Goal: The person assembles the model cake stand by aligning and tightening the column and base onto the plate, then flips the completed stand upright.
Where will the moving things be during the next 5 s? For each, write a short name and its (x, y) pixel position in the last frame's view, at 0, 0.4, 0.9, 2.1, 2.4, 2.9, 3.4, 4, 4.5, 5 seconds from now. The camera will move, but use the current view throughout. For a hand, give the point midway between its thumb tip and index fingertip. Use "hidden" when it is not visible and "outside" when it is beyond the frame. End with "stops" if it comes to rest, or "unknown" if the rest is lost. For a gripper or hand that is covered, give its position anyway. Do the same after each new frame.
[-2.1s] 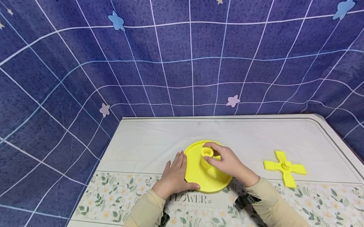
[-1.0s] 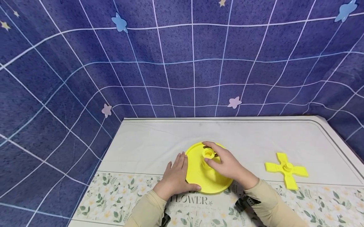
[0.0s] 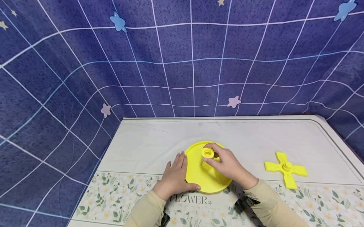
yellow cross-shaped base: (286, 169) (286, 169) (286, 169) (286, 169) (284, 165) (277, 159) (252, 151) (217, 148) (208, 148) (207, 149)
right hand: (200, 154) (201, 153) (217, 152) (297, 172) (298, 168) (285, 156) (256, 141) (213, 142) (193, 155) (190, 159)

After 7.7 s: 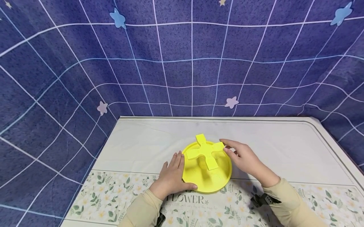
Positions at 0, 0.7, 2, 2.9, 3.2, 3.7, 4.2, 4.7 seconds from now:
right hand: (218, 144) (213, 163) (219, 151) (205, 166) (214, 155) (218, 152) (210, 166) (202, 168)

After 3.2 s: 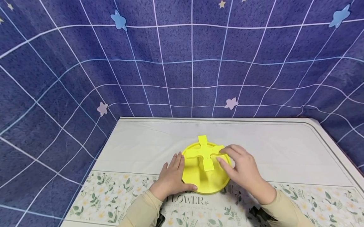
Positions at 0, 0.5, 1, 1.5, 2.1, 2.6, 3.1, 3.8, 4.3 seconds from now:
right hand: (214, 155) (218, 153) (210, 167) (202, 169) (217, 151) (217, 155) (217, 155) (220, 154) (222, 168)

